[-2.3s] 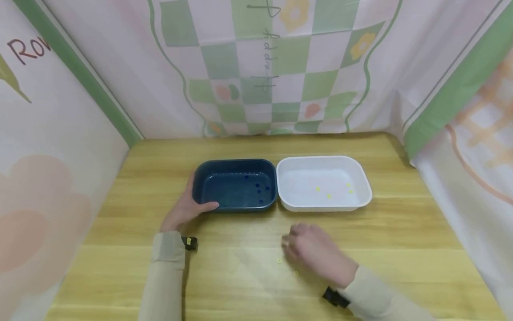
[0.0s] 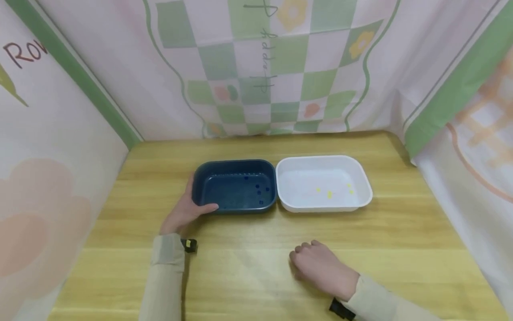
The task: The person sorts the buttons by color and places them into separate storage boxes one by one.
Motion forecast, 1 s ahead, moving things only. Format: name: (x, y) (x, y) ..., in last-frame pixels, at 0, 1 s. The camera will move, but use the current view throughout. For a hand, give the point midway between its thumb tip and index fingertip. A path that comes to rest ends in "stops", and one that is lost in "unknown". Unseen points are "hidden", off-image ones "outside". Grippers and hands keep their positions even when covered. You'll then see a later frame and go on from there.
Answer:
right hand: (310, 271) (317, 194)

